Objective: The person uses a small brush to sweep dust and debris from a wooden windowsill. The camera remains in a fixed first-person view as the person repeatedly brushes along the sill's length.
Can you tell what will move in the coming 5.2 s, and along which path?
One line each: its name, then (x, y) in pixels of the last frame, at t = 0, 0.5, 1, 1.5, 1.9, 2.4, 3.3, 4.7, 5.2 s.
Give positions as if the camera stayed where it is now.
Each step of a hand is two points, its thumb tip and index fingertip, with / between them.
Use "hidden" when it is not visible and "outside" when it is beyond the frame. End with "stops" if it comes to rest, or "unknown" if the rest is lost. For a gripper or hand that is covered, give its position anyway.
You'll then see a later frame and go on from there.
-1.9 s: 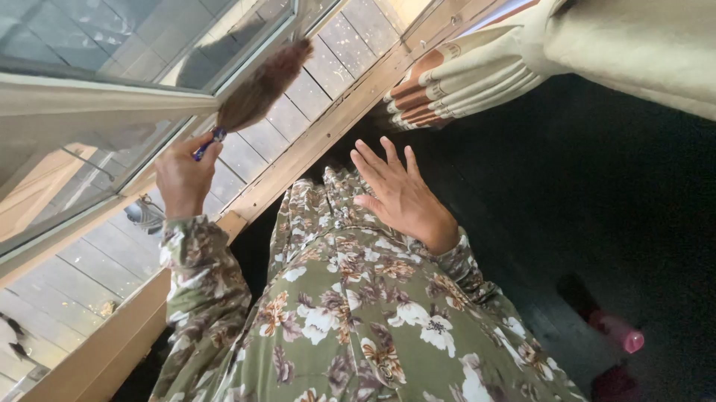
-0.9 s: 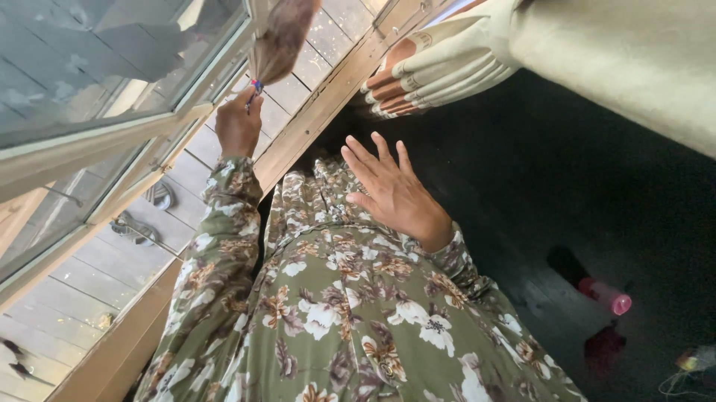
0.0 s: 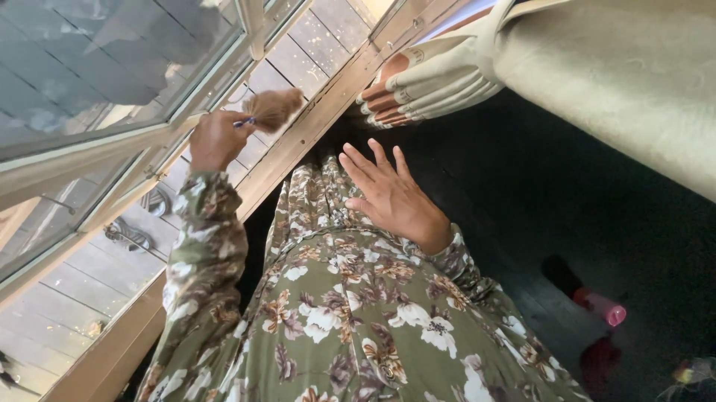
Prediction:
brown feather duster with blue handle: (268, 111) (187, 120) (232, 88) (308, 107) (323, 73) (281, 85) (236, 89) (265, 84) (272, 72)
left hand: (256, 132)/(256, 122) (107, 242)/(77, 207) (149, 172)/(120, 151) (290, 150)/(284, 142) (310, 114)/(313, 115) (271, 127)/(273, 127) (230, 135)/(229, 130) (257, 122)/(254, 118) (275, 109)/(276, 108)
right hand: (345, 204)/(342, 158) (350, 209)/(348, 162) (349, 213)/(347, 165) (347, 210)/(341, 163) (347, 215)/(337, 169) (343, 214)/(337, 169) (343, 208)/(340, 162) (340, 212)/(328, 168) (345, 217)/(334, 173)

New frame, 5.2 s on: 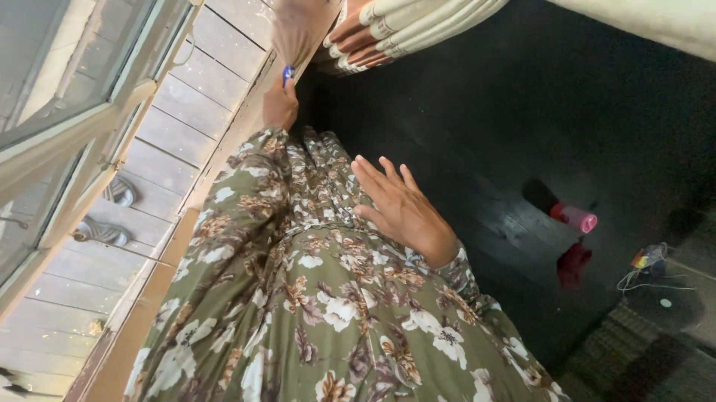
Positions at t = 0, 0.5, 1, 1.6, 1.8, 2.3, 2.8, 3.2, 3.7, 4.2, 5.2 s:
brown feather duster with blue handle: (293, 38) (270, 87) (162, 56) (216, 26) (144, 17) (171, 9) (254, 20) (290, 28) (293, 22) (310, 25) (305, 33)
left hand: (290, 79)/(290, 78) (268, 124)/(264, 127) (153, 97)/(144, 108) (191, 40)/(172, 35) (118, 40)/(91, 47) (153, 37)/(137, 40) (220, 38)/(209, 43) (259, 49)/(247, 58) (268, 49)/(262, 47) (286, 53)/(269, 48) (274, 61)/(265, 64)
right hand: (358, 211)/(354, 164) (358, 204)/(357, 158) (365, 213)/(366, 167) (371, 213)/(367, 168) (373, 214)/(371, 169) (368, 211)/(370, 167) (366, 207)/(369, 162) (363, 206)/(363, 161) (365, 208)/(368, 163) (362, 206)/(363, 162) (357, 211)/(357, 166)

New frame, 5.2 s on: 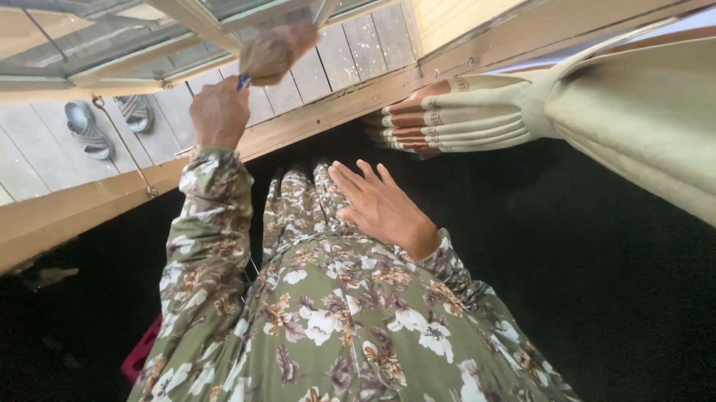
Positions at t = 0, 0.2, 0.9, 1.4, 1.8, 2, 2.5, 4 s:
brown feather duster with blue handle: (270, 58) (223, 78) (224, 80) (194, 164) (193, 186) (237, 179) (243, 178) (258, 123)
left hand: (244, 88)/(237, 92) (201, 114)/(196, 116) (206, 118)/(197, 111) (215, 199)/(211, 199) (232, 222)/(215, 211) (254, 222)/(240, 209) (239, 223)/(231, 209) (259, 170)/(251, 159)
right hand: (339, 212)/(332, 168) (347, 208)/(342, 166) (352, 209)/(349, 167) (345, 211)/(340, 172) (339, 209)/(328, 168) (340, 209)/(329, 171) (343, 216)/(329, 178) (350, 210)/(347, 168)

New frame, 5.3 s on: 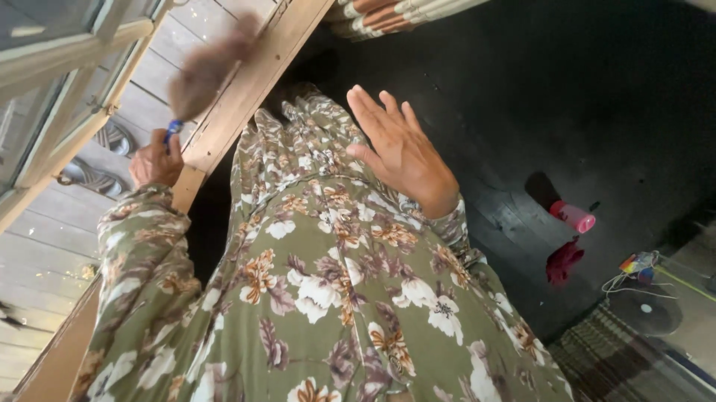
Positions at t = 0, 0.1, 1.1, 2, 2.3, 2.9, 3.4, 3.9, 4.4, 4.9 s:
brown feather duster with blue handle: (199, 85) (192, 71) (213, 10) outside outside outside (316, 4) (312, 1) (261, 7) (285, 11)
left hand: (177, 135)/(169, 138) (183, 129)/(177, 131) (222, 64)/(219, 71) (267, 35)/(266, 47) (291, 33)/(291, 36) (300, 42)/(300, 44) (309, 64)/(315, 82) (288, 42)/(292, 59) (264, 62)/(263, 73) (264, 51)/(261, 63)
right hand: (349, 153)/(350, 99) (347, 155)/(349, 104) (339, 162)/(333, 108) (336, 166)/(331, 113) (340, 164)/(335, 110) (351, 158)/(353, 99) (349, 159)/(350, 103) (346, 159)/(342, 104) stops

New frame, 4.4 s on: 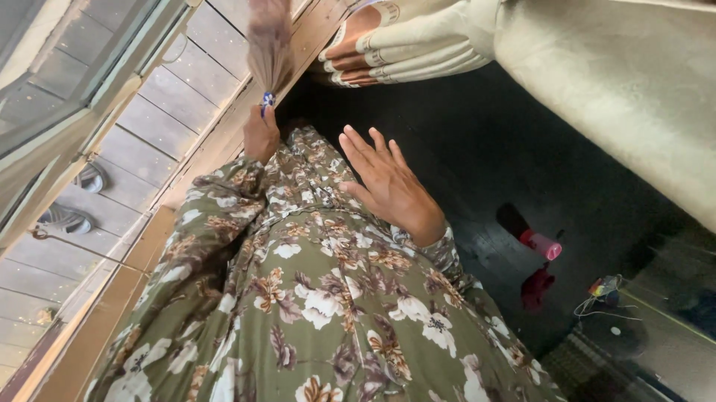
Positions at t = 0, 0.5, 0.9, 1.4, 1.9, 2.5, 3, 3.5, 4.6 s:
brown feather duster with blue handle: (270, 60) (291, 64) (283, 61) (281, 36) (281, 43) (274, 57) (286, 87) (255, 97) (228, 172)
left hand: (270, 106)/(268, 115) (270, 96)/(266, 106) (265, 103)/(261, 111) (268, 73)/(265, 81) (277, 86)/(273, 94) (264, 104)/(263, 112) (263, 127)/(257, 134) (250, 136)/(245, 137) (247, 215)/(246, 219)
right hand: (342, 187)/(342, 138) (340, 190)/(338, 141) (341, 190)/(340, 142) (336, 191)/(332, 142) (335, 194)/(335, 145) (336, 190)/(336, 143) (342, 196)/(344, 149) (338, 200)/(338, 153) (338, 192)/(321, 150)

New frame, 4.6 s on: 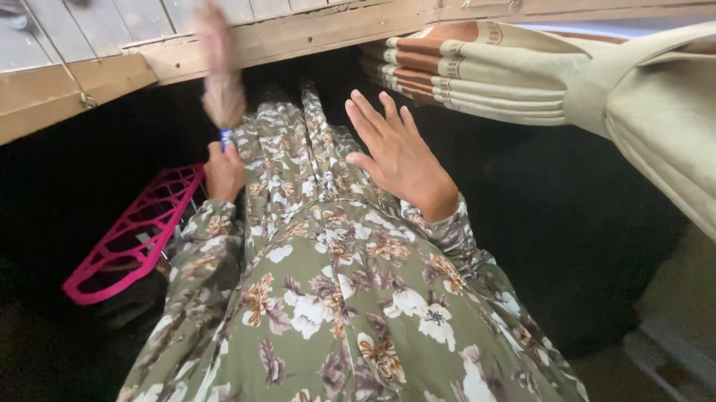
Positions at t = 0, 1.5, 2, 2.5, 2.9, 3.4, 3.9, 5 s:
brown feather duster with blue handle: (223, 89) outside outside outside outside outside outside outside
left hand: (228, 145)/(225, 149) outside outside outside outside outside outside outside
right hand: (348, 157)/(347, 104) (357, 151)/(380, 103) (356, 152)/(378, 103) (354, 152)/(380, 98) (350, 155)/(372, 102) (351, 154)/(376, 105) stops

